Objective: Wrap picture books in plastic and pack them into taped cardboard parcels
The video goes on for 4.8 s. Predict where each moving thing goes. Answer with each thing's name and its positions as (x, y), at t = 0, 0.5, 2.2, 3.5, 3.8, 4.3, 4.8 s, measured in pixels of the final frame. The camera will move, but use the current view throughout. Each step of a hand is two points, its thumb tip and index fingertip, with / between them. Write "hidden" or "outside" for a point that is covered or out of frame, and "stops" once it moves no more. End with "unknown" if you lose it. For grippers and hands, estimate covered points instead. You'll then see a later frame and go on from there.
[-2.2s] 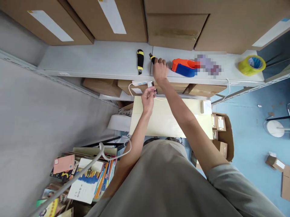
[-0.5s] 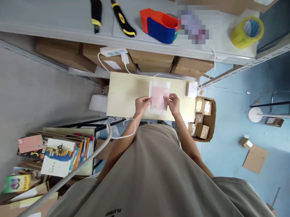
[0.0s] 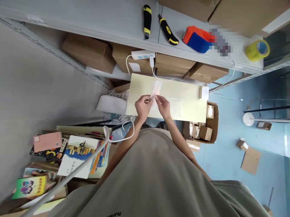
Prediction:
pink book in translucent plastic sleeve: (156, 92) (149, 98) (150, 91) (140, 80) (140, 80) (141, 82) (141, 82)
left hand: (152, 98)/(152, 97) (150, 101)/(149, 97) (147, 92)/(146, 95) (140, 84)/(137, 83) (138, 87)/(137, 82) (113, 123)/(108, 118) (72, 212)/(77, 202)
right hand: (156, 98)/(157, 96) (154, 97)/(155, 103) (148, 91)/(146, 95) (145, 88)/(143, 88) (146, 88)/(146, 86) (120, 113)/(121, 110) (78, 190)/(85, 179)

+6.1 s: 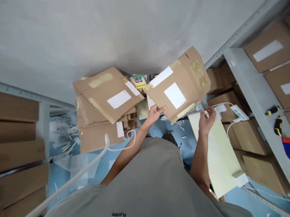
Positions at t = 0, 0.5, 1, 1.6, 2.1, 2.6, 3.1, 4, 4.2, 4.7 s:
brown cardboard box with white labels: (178, 87) (217, 131) (233, 145) (237, 151) (236, 151) (244, 155) (240, 153) (241, 151) (240, 151) (244, 149)
left hand: (168, 107)/(167, 104) (199, 123)/(195, 120) (220, 130)/(219, 128) (236, 138)/(229, 135) (228, 140)/(223, 134) (232, 149)/(233, 135) (229, 141)/(225, 139) (231, 140)/(225, 136) (231, 140)/(227, 137) (284, 142)/(286, 145)
right hand: (202, 109)/(209, 106) (233, 150)/(236, 148) (241, 165)/(237, 163) (244, 168)/(234, 163) (245, 163)/(238, 159) (251, 168)/(247, 164) (243, 164)/(237, 163) (244, 162)/(237, 160) (239, 161)/(235, 160) (289, 147)/outside

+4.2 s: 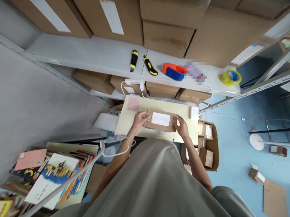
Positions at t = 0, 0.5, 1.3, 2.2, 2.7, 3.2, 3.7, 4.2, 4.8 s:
orange and blue tape dispenser: (174, 72) (171, 72) (165, 109) (163, 119) (164, 120) (168, 118) (169, 119) (173, 118) (201, 123)
left hand: (152, 117)/(149, 116) (161, 84)/(166, 83) (159, 119)/(157, 118) (158, 111)/(156, 111) (151, 114)/(149, 116) (140, 115)/(140, 116) (147, 115)/(145, 114) (157, 128)/(159, 108) (156, 130)/(158, 111)
right hand: (173, 121)/(173, 120) (174, 75)/(176, 69) (162, 114)/(160, 113) (165, 127)/(167, 122) (164, 122)/(175, 124) (166, 119)/(176, 123) (165, 120)/(175, 123) (168, 119)/(176, 123) (198, 125)/(203, 127)

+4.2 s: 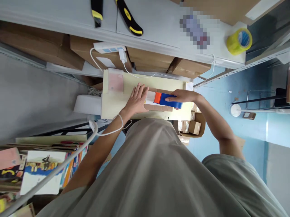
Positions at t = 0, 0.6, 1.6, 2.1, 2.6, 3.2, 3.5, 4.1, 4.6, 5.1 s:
brown cardboard box with white labels: (156, 100) (158, 101) (158, 101) (158, 104) (158, 104) (157, 100) (170, 103) (153, 98) (150, 101) (150, 100)
orange and blue tape dispenser: (168, 100) (197, 103) (183, 105) (180, 55) (165, 28) (167, 26) stops
left hand: (149, 110)/(149, 87) (148, 112)/(148, 91) (150, 114)/(148, 90) (176, 87)/(178, 58) (152, 83)/(143, 67) (144, 100)/(140, 105) (152, 101)/(149, 108) (138, 110)/(138, 107) (137, 111)/(137, 108) (136, 110)/(136, 108)
right hand: (162, 102)/(171, 105) (195, 105)/(198, 106) (179, 106)/(181, 108) (181, 67)/(181, 62) (168, 44)/(173, 27) (170, 102)/(167, 106) (186, 104)/(181, 110) (166, 111)/(165, 110) (163, 112)/(162, 112) (160, 112)/(162, 112)

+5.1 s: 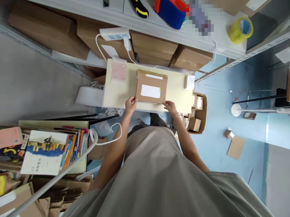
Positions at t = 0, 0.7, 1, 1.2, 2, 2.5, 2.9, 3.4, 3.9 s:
pink book in translucent plastic sleeve: (119, 71) (119, 71) (119, 71) (119, 71) (119, 71) (118, 67) (106, 64) (133, 72) (152, 70)
left hand: (137, 98)/(137, 97) (138, 96)/(137, 92) (139, 94)/(139, 87) (140, 93)/(139, 86) (123, 80)/(121, 76) (124, 79)/(118, 73) (108, 74)/(108, 75) (129, 87)/(128, 85) unknown
right hand: (161, 101)/(163, 103) (163, 98)/(163, 99) (162, 98)/(162, 93) (165, 98)/(166, 92) (172, 99)/(172, 99) (178, 96)/(176, 98) (171, 83)/(168, 85) (141, 73)/(143, 76) (163, 75)/(164, 80)

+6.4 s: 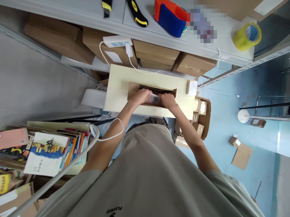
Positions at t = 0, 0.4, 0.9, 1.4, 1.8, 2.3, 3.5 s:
brown cardboard box with white labels: (154, 96) (154, 94) (153, 95) (154, 96) (155, 95) (156, 95) (148, 91)
orange and blue tape dispenser: (171, 17) (171, 17) (171, 17) (171, 17) (171, 17) (171, 17) (157, 88)
left hand: (150, 95)/(152, 96) (141, 97)/(134, 83) (139, 98)/(129, 89) (147, 103)/(142, 93) (140, 95)/(141, 92) (140, 94)/(141, 92) (151, 97)/(149, 96)
right hand: (162, 97)/(159, 97) (170, 93)/(168, 88) (166, 92)/(176, 80) (169, 93)/(167, 94) (169, 99)/(169, 97) (170, 95)/(171, 106) (154, 92)/(156, 91)

